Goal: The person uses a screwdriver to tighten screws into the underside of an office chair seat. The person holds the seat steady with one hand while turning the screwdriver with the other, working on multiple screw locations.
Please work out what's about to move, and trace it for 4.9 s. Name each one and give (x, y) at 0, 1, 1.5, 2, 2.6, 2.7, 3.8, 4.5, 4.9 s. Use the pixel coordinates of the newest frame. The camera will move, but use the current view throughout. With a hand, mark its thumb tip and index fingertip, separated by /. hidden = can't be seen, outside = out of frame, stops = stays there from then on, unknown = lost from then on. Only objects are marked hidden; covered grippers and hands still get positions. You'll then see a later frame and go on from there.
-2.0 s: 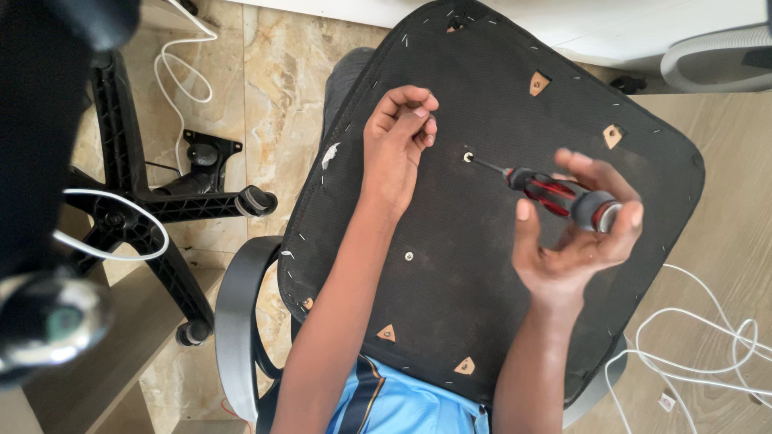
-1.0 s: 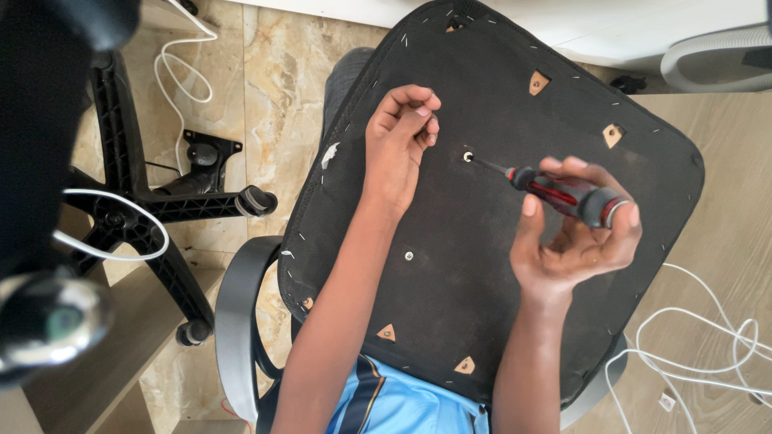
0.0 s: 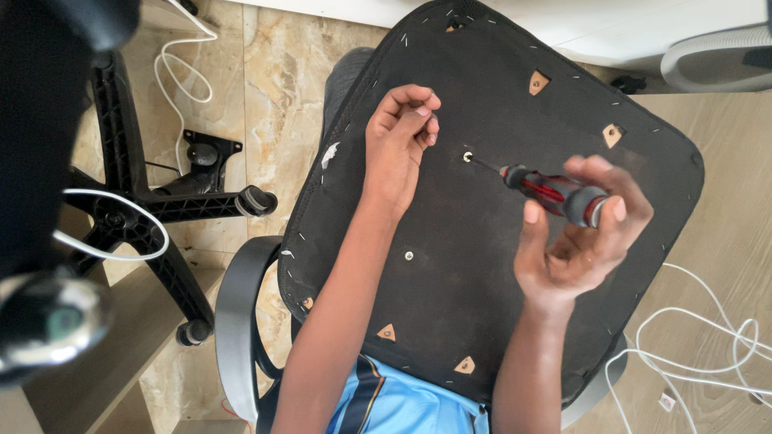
left hand: (426, 108)/(429, 96) (424, 107)/(428, 95) (426, 107)/(428, 95) (425, 108)/(429, 96) (425, 107)/(427, 95) (425, 107)/(429, 95) (428, 107)/(429, 95) (425, 108)/(429, 96) (462, 130)/(476, 118)
right hand: (528, 201)/(611, 203) (519, 199)/(619, 211) (535, 198)/(625, 202) (515, 204)/(605, 209) (540, 196)/(624, 199) (534, 197)/(620, 200) (524, 201)/(608, 204) (527, 201)/(614, 201) (532, 200)/(631, 198)

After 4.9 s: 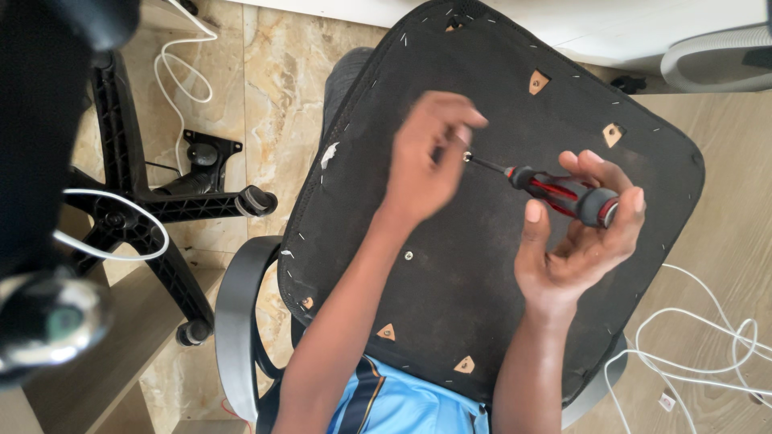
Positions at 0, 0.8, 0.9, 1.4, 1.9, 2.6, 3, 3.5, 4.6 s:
red and black screwdriver: (549, 190) (548, 193) (547, 190) (546, 190) (541, 189) (544, 186) (512, 163) (511, 161) (528, 170)
left hand: (463, 131)/(477, 119) (526, 204)/(539, 170) (527, 207)/(535, 169) (525, 208)/(535, 166) (521, 204)/(534, 166) (519, 191)/(532, 162) (503, 173)/(510, 139) (500, 176)/(514, 138) (509, 185)/(521, 145)
right hand: (533, 200)/(633, 198) (535, 201)/(614, 198) (536, 203)/(614, 196) (531, 201)/(601, 201) (529, 200)/(598, 199) (534, 199)/(595, 202) (498, 180)/(548, 183) (500, 176)/(546, 167) (512, 184)/(568, 178)

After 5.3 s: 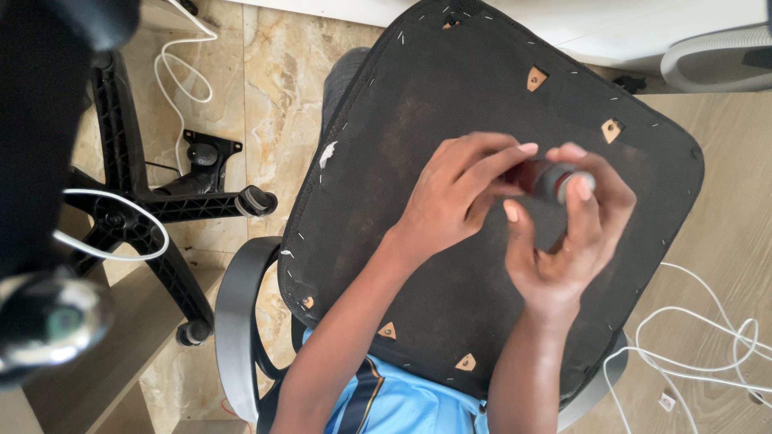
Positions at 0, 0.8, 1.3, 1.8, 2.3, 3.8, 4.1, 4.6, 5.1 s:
red and black screwdriver: (532, 177) (533, 174) (537, 176) (536, 185) (531, 182) (537, 180) (527, 186) (525, 192) (534, 188)
left hand: (512, 184)/(531, 147) (520, 186)/(533, 148) (521, 192)/(531, 152) (522, 194)/(536, 155) (518, 191)/(535, 152) (381, 101)/(423, 95) (380, 100)/(419, 96) (376, 106)/(415, 100) (377, 103)/(413, 99)
right hand: (514, 194)/(578, 181) (522, 190)/(595, 180) (528, 189)/(592, 184) (529, 198)/(597, 187) (518, 200)/(582, 191) (524, 191)/(601, 185) (499, 184)/(585, 199) (502, 197)/(581, 200) (519, 195)/(585, 197)

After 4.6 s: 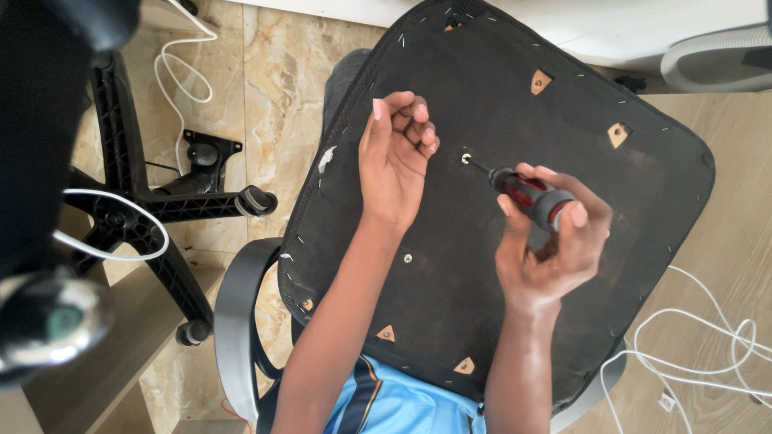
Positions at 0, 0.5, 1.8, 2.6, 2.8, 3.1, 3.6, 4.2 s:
red and black screwdriver: (522, 192) (531, 188) (536, 190) (539, 192) (540, 190) (530, 191) (539, 190) (532, 190)
left hand: (373, 106)/(412, 99) (374, 103)/(411, 99) (498, 177)/(500, 159) (493, 186)/(501, 164) (498, 179)/(497, 161) (487, 176)/(490, 167) (483, 176)/(502, 163) (478, 172)/(492, 168)
right hand: (500, 196)/(577, 200) (517, 195)/(581, 197) (514, 196)/(599, 202) (519, 196)/(593, 204) (521, 196)/(597, 200) (509, 197)/(575, 202) (521, 193)/(595, 196) (511, 192)/(596, 204)

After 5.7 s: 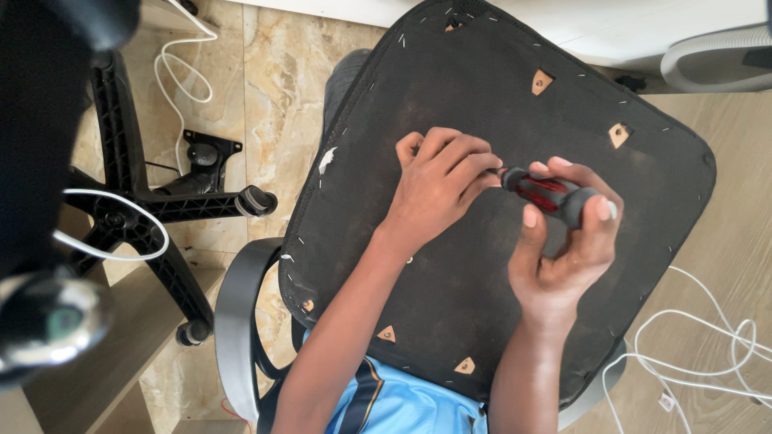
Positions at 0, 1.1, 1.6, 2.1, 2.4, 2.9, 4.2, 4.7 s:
red and black screwdriver: (540, 192) (523, 192) (518, 194) (526, 193) (528, 189) (529, 190) (534, 188) (589, 154)
black office chair seat: (487, 212) (487, 212) (487, 212) (487, 212) (487, 212) (487, 212) (467, 211) (434, 205)
left hand: (502, 180)/(498, 162) (485, 175)/(492, 165) (473, 173)/(491, 161) (493, 175)/(490, 161) (479, 170)/(495, 162) (488, 174)/(495, 158) (425, 174)/(443, 157) (365, 171)/(372, 157)
right hand: (529, 203)/(599, 198) (509, 204)/(575, 198) (501, 209)/(569, 210) (512, 205)/(586, 206) (521, 207)/(593, 204) (519, 202)/(592, 204) (514, 191)/(625, 204) (564, 156)/(655, 112)

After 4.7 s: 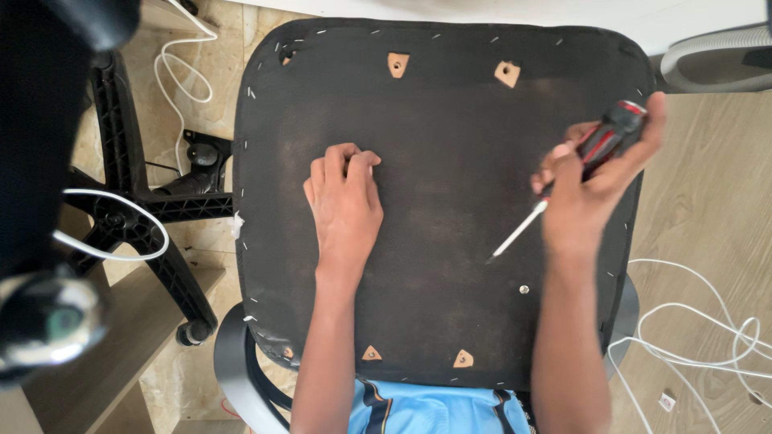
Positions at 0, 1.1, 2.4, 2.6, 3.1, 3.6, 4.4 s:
red and black screwdriver: (589, 154) (628, 135) (659, 183) (659, 186) (604, 165) (584, 149) (594, 169)
black office chair seat: (437, 205) (414, 201) (408, 200) (402, 200) (394, 193) stops
left hand: (367, 172)/(374, 157) (519, 191)/(528, 178) (504, 183)/(526, 158) (498, 179)/(520, 158) (486, 158)/(495, 141) (493, 151)/(496, 138) (503, 168)/(510, 147)
right hand: (565, 157)/(654, 113) (608, 156)/(659, 112) (672, 159)/(764, 155) (695, 179)/outside (613, 170)/(731, 169) (572, 156)/(692, 153) (579, 171)/(694, 186)

